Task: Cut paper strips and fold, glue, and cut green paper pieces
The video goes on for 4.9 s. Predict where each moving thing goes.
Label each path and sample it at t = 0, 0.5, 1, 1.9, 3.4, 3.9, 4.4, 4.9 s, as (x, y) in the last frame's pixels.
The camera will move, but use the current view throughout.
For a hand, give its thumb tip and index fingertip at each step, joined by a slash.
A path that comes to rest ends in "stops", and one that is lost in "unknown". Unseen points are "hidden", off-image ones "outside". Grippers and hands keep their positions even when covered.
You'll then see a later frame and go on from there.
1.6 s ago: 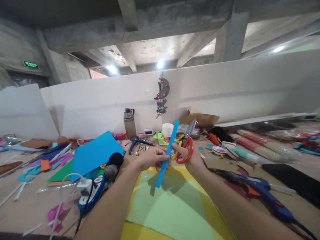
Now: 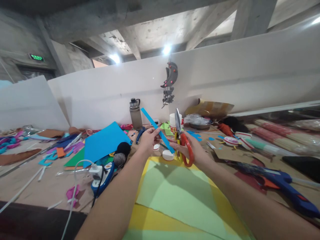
blue paper strip: (158, 131) (159, 129) (159, 131) (153, 138) (143, 141) stops
red and yellow handled scissors: (182, 139) (183, 138) (183, 142) hidden hidden (189, 154) stops
light green paper sheet: (177, 195) (177, 195) (177, 195) (177, 195) (181, 140) (175, 127) (172, 138) (167, 144)
left hand: (162, 127)/(158, 131) (167, 131)/(162, 133) (165, 132)/(162, 135) (160, 139)/(158, 142) (165, 130)/(164, 128) (161, 129)/(160, 125) (150, 123)/(159, 129) (153, 128)/(158, 128)
right hand: (170, 144)/(174, 136) (172, 138)/(178, 137) (177, 142)/(178, 140) unknown

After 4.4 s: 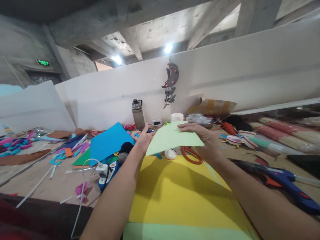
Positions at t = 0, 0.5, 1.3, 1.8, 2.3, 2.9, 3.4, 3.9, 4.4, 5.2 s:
light green paper sheet: (173, 138) (168, 144) (165, 145) (176, 132) (178, 132) (174, 134) (172, 131) (170, 127) (173, 127) (174, 128)
left hand: (152, 124)/(161, 129) (154, 129)/(160, 128) (157, 135)/(161, 132) (164, 133)/(168, 128) (173, 137)/(172, 132) (166, 135)/(166, 133) (166, 132)/(164, 128) (165, 129)/(163, 126) (167, 133)/(165, 131) (170, 136)/(166, 134)
right hand: (183, 135)/(180, 132) (176, 143)/(171, 142) (172, 154)/(166, 152) (182, 130)/(183, 127) (185, 129)/(195, 121) (184, 130)/(184, 131) (180, 133)/(183, 131) (170, 139)/(173, 136) (179, 134)/(181, 135) (181, 133)/(182, 136)

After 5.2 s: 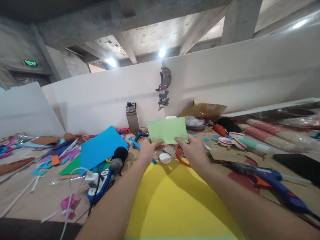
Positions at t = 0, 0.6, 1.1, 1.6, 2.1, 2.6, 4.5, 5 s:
light green paper sheet: (168, 131) (167, 131) (168, 132) (168, 131) (170, 128) (168, 128) (142, 122) (160, 127)
left hand: (164, 140)/(161, 137) (163, 142)/(163, 140) (166, 144)/(165, 141) (167, 145)/(166, 142) (170, 142)/(167, 138) (169, 141)/(165, 137) (140, 133)/(139, 133) (152, 135)/(149, 136)
right hand: (176, 137)/(176, 140) (172, 139)/(175, 135) (175, 138)/(176, 135) (175, 138)/(178, 134) (170, 140)/(172, 134) (174, 137)/(177, 133) (156, 140)/(157, 137) (169, 211)/(151, 200)

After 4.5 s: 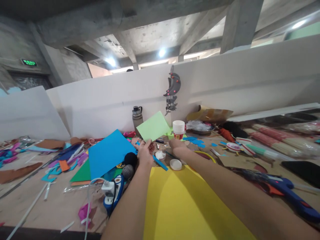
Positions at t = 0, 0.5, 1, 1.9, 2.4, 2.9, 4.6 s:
red and yellow handled scissors: (202, 155) (202, 155) (200, 157) (193, 151) (204, 151) stops
light green paper sheet: (153, 127) (172, 133) (162, 128) (162, 130) (182, 148) (154, 128) (184, 173)
larger white round lid: (175, 165) (175, 165) (175, 165) (175, 165) (175, 165) (175, 162) (175, 152)
left hand: (152, 138)/(149, 139) (164, 142)/(161, 142) (157, 138)/(154, 138) (158, 140)/(155, 140) (167, 147)/(163, 146) (150, 138)/(146, 140) (170, 170)/(166, 166)
right hand: (165, 144)/(165, 141) (195, 222)/(174, 210) (202, 170)/(202, 165) (191, 147)/(192, 142) (204, 136)/(198, 141) (173, 165)/(171, 153) (284, 193)/(291, 194)

